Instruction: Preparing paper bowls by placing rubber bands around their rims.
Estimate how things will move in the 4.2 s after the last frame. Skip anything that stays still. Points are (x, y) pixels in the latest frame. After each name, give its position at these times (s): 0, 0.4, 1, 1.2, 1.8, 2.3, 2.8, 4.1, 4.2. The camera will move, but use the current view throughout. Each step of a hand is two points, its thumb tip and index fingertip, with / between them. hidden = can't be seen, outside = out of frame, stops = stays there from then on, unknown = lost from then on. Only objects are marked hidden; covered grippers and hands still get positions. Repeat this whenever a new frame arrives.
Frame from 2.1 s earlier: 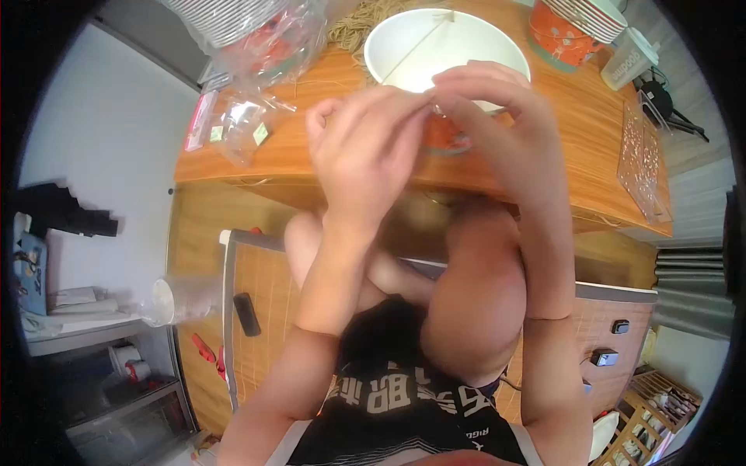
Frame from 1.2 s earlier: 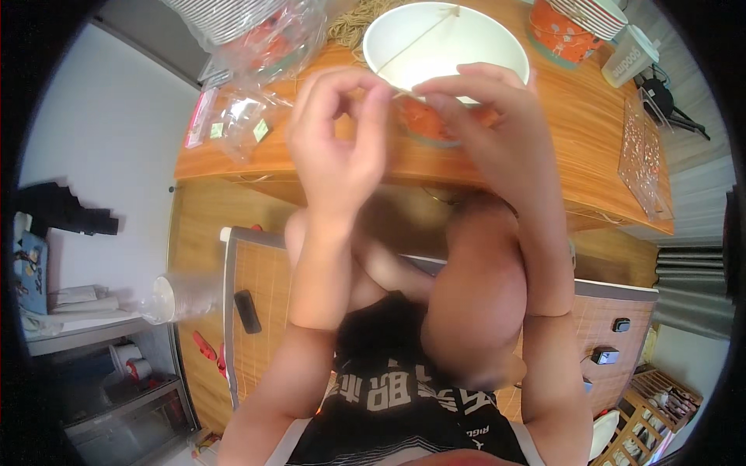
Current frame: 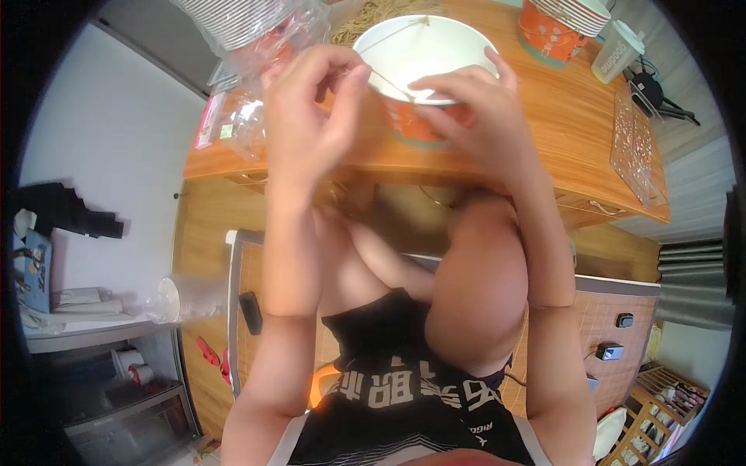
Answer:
orange paper bowl with white inside: (425, 75) (438, 88) hidden hidden outside stops
piece of tan twine: (364, 56) (382, 49) hidden hidden hidden hidden hidden hidden hidden
left hand: (364, 72)/(357, 72) (352, 90)/(344, 95) (420, 294)/(399, 296) (422, 340)/(388, 341) (444, 281)/(445, 278) (428, 313)/(427, 310) (419, 332)/(414, 320) unknown
right hand: (422, 108)/(422, 98) (464, 133)/(461, 122) unknown

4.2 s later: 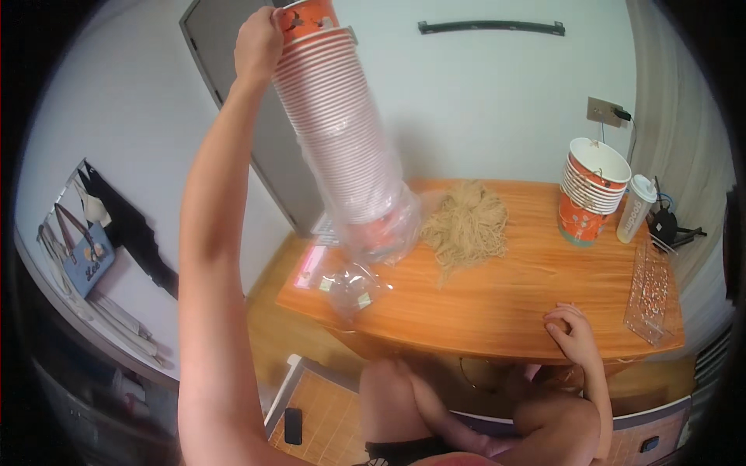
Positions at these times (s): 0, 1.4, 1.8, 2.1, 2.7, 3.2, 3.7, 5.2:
orange paper bowl with white inside: (304, 16) (539, 291) (539, 291) (539, 291) (539, 291) (539, 291) (539, 291) (521, 299)
piece of tan twine: hidden hidden hidden (441, 288) (447, 345) (458, 348) (464, 352) (466, 306)
left hand: (282, 13)/(277, 19) (431, 281)/(428, 274) (396, 266)/(384, 266) (421, 303)/(421, 309) (395, 353)/(438, 363) (406, 360)/(460, 365) (488, 390)/(491, 381) (506, 318)/(501, 318)
right hand: (549, 327)/(551, 320) (563, 328)/(578, 312) (560, 336)/(574, 315) (559, 340)/(571, 318) (546, 403)/(548, 386) (484, 385)/(496, 349) (503, 392)/(503, 386) (540, 309)/(532, 285)

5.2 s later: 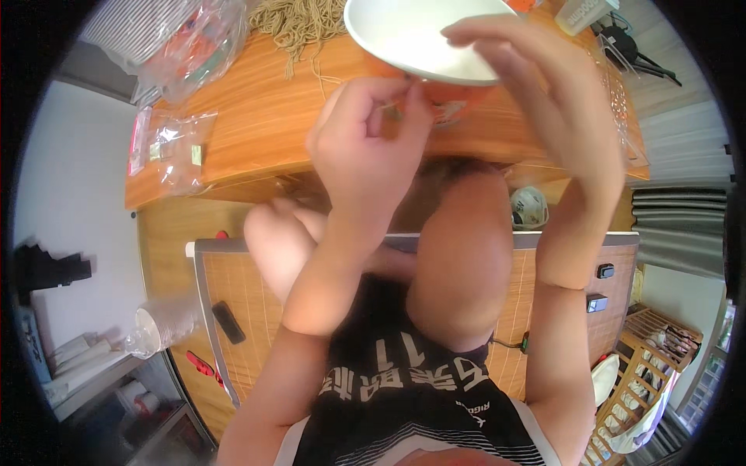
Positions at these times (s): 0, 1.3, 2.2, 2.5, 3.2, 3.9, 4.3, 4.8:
orange paper bowl with white inside: (434, 49) (454, 36) (481, 33) (481, 33) (481, 33) (481, 33) (477, 35) (468, 36)
piece of tan twine: (330, 82) (391, 69) (413, 100) (397, 48) (435, 79) (437, 78) (428, 86) (407, 86)
left hand: (412, 89)/(401, 89) (384, 80)/(389, 74) (406, 108)/(413, 116) (373, 61)/(377, 64) (418, 74)/(428, 74) (428, 68)/(421, 61) (422, 94)/(419, 86) (419, 92)/(414, 78)
right hand: (479, 63)/(454, 18) (438, 94)/(435, 82) (418, 71)/(389, 76) (432, 89)/(403, 101) (434, 116)/(428, 101) (462, 98)/(465, 81) (463, 73)/(462, 62) (451, 73)/(445, 56)

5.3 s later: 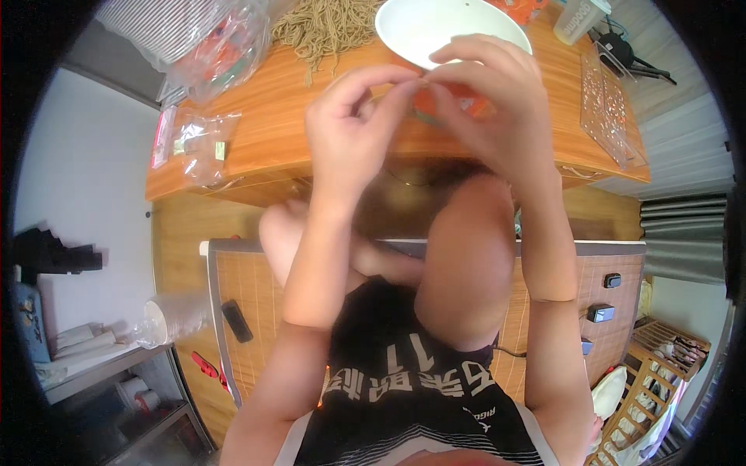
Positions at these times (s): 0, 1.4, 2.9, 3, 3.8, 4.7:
orange paper bowl with white inside: (452, 49) (439, 52) (429, 59) (430, 58) (428, 51) (405, 42)
piece of tan twine: (396, 87) (412, 62) (411, 55) (413, 55) (463, 34) outside
left hand: (405, 92)/(405, 76) (413, 66)/(412, 63) (423, 23)/(425, 32) (421, 19)/(423, 29) (433, 13)/outside unknown
right hand: (441, 89)/(434, 78) (433, 76)/(431, 60) (440, 76)/(437, 78) (443, 75)/(438, 79) (578, 104)/(585, 79) (396, 54)/(380, 2)

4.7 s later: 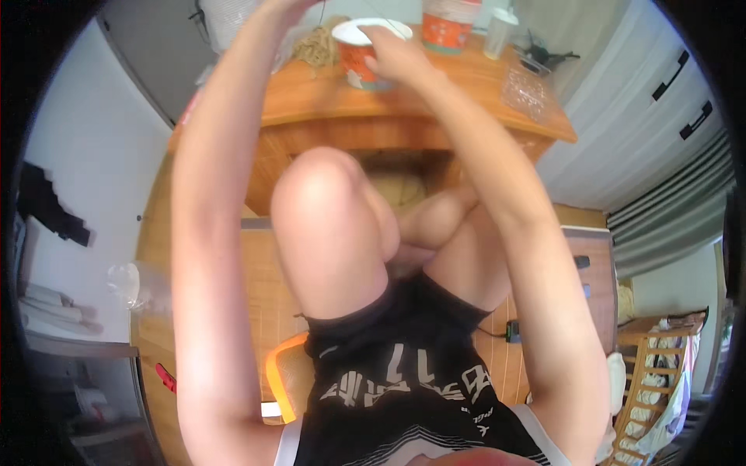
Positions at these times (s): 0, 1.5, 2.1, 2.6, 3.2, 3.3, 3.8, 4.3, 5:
orange paper bowl with white inside: (371, 51) (405, 52) (400, 41) (400, 41) (400, 41) (400, 41) (400, 41) (408, 49) (400, 55)
piece of tan twine: (350, 9) (414, 37) (380, 51) (382, 38) (365, 50) (363, 49) (372, 48) (378, 40) (364, 54)
left hand: outside (349, 87)/(344, 77) (341, 76)/(347, 65) (358, 53)/(356, 49) (369, 84)/(363, 75) (367, 83)/(361, 74) (385, 90)/(388, 69) (374, 63)/(373, 59) (375, 78)/(372, 73)
right hand: (365, 57)/(359, 30) (398, 66)/(418, 70) (423, 68)/(426, 48) (374, 62)/(391, 34) (384, 79)/(383, 66) (389, 77)/(389, 64) (390, 74)/(395, 66) (421, 60)/(415, 39) (398, 73)/(397, 67)

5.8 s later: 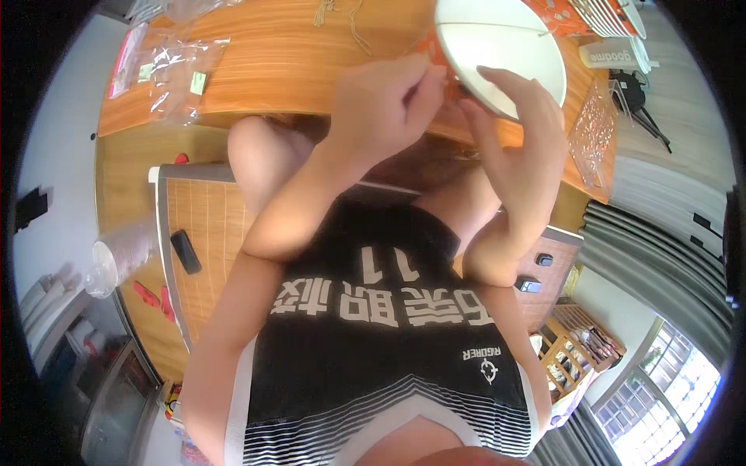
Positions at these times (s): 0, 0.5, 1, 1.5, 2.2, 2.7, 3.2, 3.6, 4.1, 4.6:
left hand: (444, 77)/(426, 89) (445, 80)/(445, 71) (445, 89)/(438, 86) (432, 76)/(424, 74) (441, 114)/(443, 68) (426, 86)/(434, 68) (435, 82)/(445, 68) (434, 83)/(439, 70) (413, 82)/(403, 73) (429, 92)/(407, 75)
right hand: (473, 104)/(485, 82) (488, 104)/(505, 79) (488, 107)/(500, 86) (486, 104)/(496, 87) (490, 105)/(501, 88) (522, 75)/(519, 60) (486, 78)/(474, 62) (486, 68)/(479, 58) (497, 125)/(522, 97) (487, 102)/(492, 92)

